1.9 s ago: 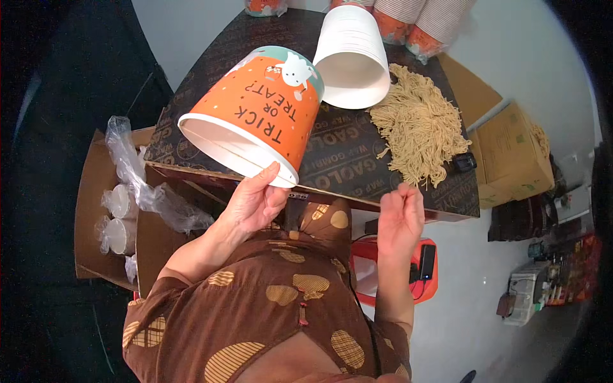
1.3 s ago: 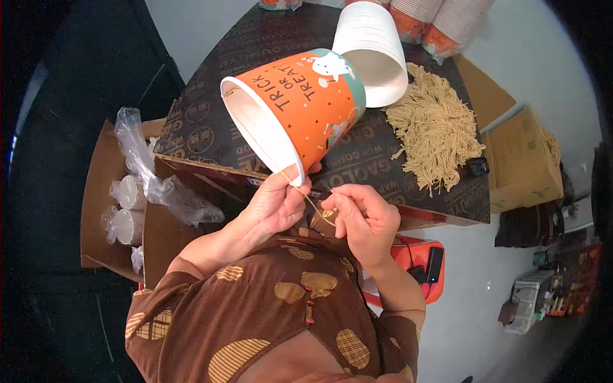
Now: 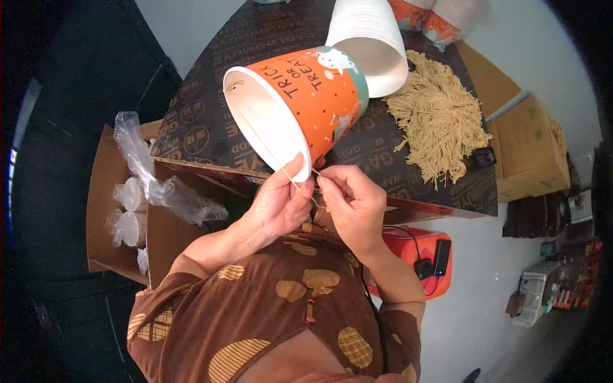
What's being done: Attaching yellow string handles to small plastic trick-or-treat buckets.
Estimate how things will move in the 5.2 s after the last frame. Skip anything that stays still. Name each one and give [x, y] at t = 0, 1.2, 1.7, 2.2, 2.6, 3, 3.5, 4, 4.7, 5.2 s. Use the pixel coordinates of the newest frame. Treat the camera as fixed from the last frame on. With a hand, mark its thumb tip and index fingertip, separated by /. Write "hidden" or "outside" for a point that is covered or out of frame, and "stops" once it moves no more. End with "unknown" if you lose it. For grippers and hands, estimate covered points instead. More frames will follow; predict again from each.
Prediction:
orange trick-or-treat bucket: [292, 107] [330, 108] [316, 116] [308, 124] [313, 127] [317, 128] [319, 126] [330, 128] stops
yellow string handle: [301, 191] [317, 171] [322, 146] [313, 163] [322, 167] [322, 169] [322, 175] [333, 187] stops
left hand: [293, 157]/[307, 175] [326, 193]/[321, 209] [325, 173]/[328, 165] [328, 174]/[327, 173] [333, 171]/[332, 172] [334, 170]/[334, 172] [343, 175]/[338, 180] [346, 181]/[344, 183] [349, 174]/[350, 175] [348, 178]/[347, 173]
right hand: [323, 179]/[325, 174] [347, 161]/[344, 180] [336, 168]/[334, 184] [339, 184]/[336, 195] [343, 187]/[339, 194] [345, 194]/[348, 191] [345, 191]/[348, 189] [355, 185]/[349, 189] [350, 191]/[350, 193] [348, 185]/[355, 173]

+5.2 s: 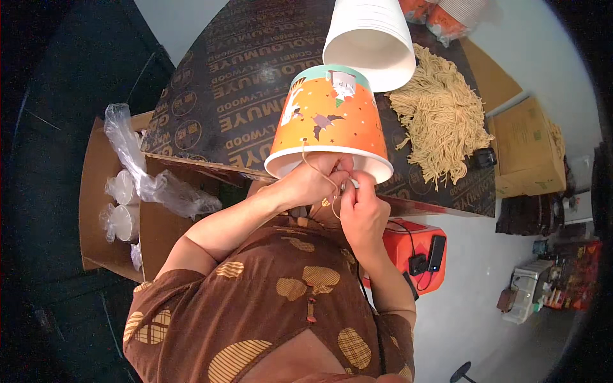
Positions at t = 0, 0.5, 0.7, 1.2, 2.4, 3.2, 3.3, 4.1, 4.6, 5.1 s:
left hand: [347, 176]/[346, 171] [347, 183]/[345, 183] [346, 181]/[345, 182] [350, 182]/[359, 177] [350, 177]/[337, 184] [341, 178]/[345, 179] [341, 177]/[345, 179] [341, 183]/[349, 171] [340, 177]/[349, 164] [338, 177]/[342, 169]
right hand: [347, 184]/[354, 172] [353, 182]/[359, 179] [360, 191]/[360, 183] [351, 178]/[354, 164] [350, 189]/[358, 177] [348, 193]/[350, 192] [346, 194]/[349, 193] [350, 192]/[352, 183] [343, 189]/[349, 183] [348, 185]/[351, 181]

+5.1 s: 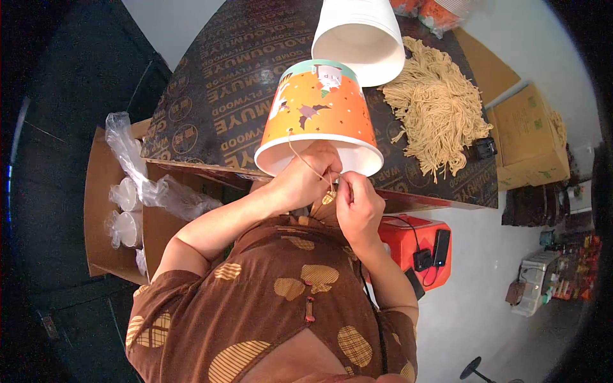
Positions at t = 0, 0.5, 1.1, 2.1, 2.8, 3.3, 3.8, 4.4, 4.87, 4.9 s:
orange trick-or-treat bucket: [319, 118] [321, 118] [323, 120] [321, 121] [321, 124] [328, 129] [337, 129] stops
yellow string handle: [320, 176] [318, 183] [317, 182] [320, 177] [317, 176] [316, 187] [327, 188] [327, 197] [336, 201] [338, 199]
left hand: [334, 174]/[338, 165] [329, 179]/[337, 167] [334, 182]/[337, 176] [332, 171]/[332, 171] [332, 174]/[323, 177] [346, 179]/[338, 182] [348, 181]/[335, 186] [340, 179]/[334, 182] stops
right hand: [345, 182]/[346, 177] [348, 181]/[349, 171] [348, 186]/[344, 173] [336, 197]/[340, 194] [346, 200]/[349, 196] [345, 199]/[347, 196] [343, 204]/[338, 204] [346, 197]/[339, 207] [356, 197]/[348, 208] [356, 198]/[348, 208]

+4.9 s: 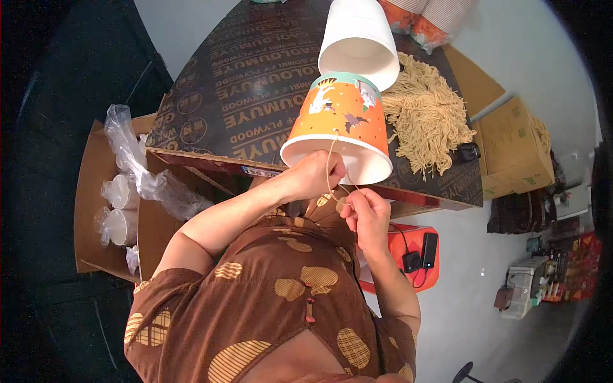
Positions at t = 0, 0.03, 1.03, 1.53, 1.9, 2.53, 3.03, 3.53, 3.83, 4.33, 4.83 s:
orange trick-or-treat bucket: [339, 127] [339, 127] [335, 127] [335, 128] [338, 128] [304, 115] [315, 113] [320, 114] stops
yellow string handle: [334, 196] [336, 194] [340, 179] [336, 184] [332, 183] [315, 165] [320, 159] [328, 163] [329, 166] [325, 164] [322, 160]
left hand: [335, 176]/[335, 177] [336, 176]/[336, 177] [335, 176]/[334, 177] [332, 179]/[333, 180] [334, 180]/[333, 181] [327, 165]/[323, 166] [332, 164]/[329, 167] [334, 165]/[331, 165] [335, 165]/[332, 164] [330, 156]/[335, 152] [324, 168]/[324, 163]
right hand: [353, 192]/[346, 202] [353, 193]/[346, 203] [347, 198]/[352, 200] [346, 191]/[338, 199] [344, 194]/[345, 195] [346, 183]/[349, 174] [339, 168]/[340, 160] [343, 178]/[344, 168] [343, 177]/[347, 163] [339, 172]/[341, 169] [336, 168]/[340, 167]

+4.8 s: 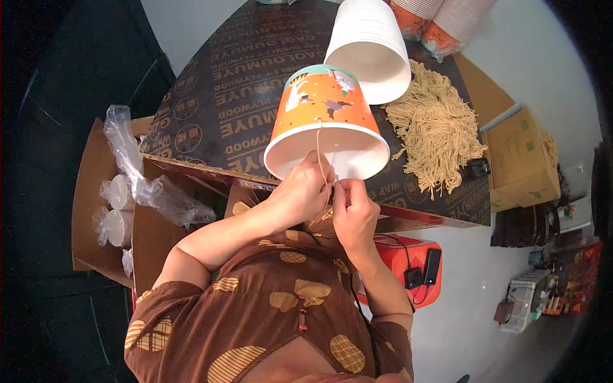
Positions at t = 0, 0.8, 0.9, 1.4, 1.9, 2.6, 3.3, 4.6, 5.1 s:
orange trick-or-treat bucket: [326, 123] [326, 124] [325, 124] [328, 126] [324, 124] [324, 126] [337, 130] [227, 51] [224, 52]
yellow string handle: [324, 175] [323, 177] [322, 177] [325, 182] [320, 184] [326, 176] [319, 167] [236, 99] [234, 100]
left hand: [325, 183]/[326, 179] [324, 183]/[324, 179] [324, 183]/[325, 179] [321, 180]/[324, 177] [323, 179]/[321, 177] [324, 169]/[320, 167] [277, 106]/[270, 117] [223, 66]/[183, 40] [348, 48]/[349, 40]
right hand: [338, 185]/[342, 184] [333, 189]/[337, 186] [333, 188]/[336, 186] [334, 186]/[335, 187] [332, 199]/[337, 195] [334, 204]/[333, 204] [364, 181]/[364, 193] [403, 171]/[397, 164] [402, 169]/[397, 163]

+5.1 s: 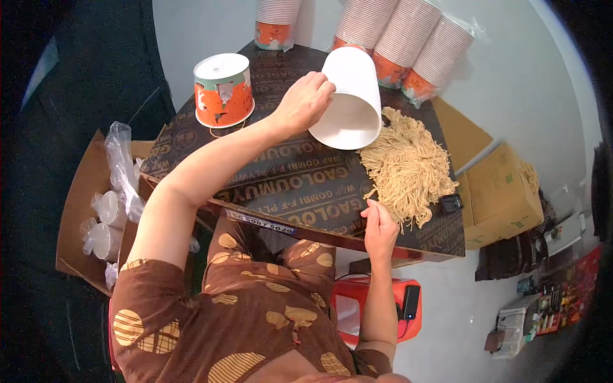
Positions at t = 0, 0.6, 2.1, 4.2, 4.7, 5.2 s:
orange trick-or-treat bucket: [346, 118] [345, 127] [328, 183] [327, 169] [328, 166] [318, 165]
left hand: [329, 98]/[330, 91] [326, 107]/[329, 99] [308, 169]/[319, 144] [311, 219]/[312, 212] [272, 206]/[269, 199] [309, 215]/[307, 204]
right hand: [373, 208]/[370, 202] [370, 209]/[368, 203] [320, 229]/[322, 221] [322, 220]/[318, 218] [332, 215]/[331, 214] [320, 217]/[321, 215]

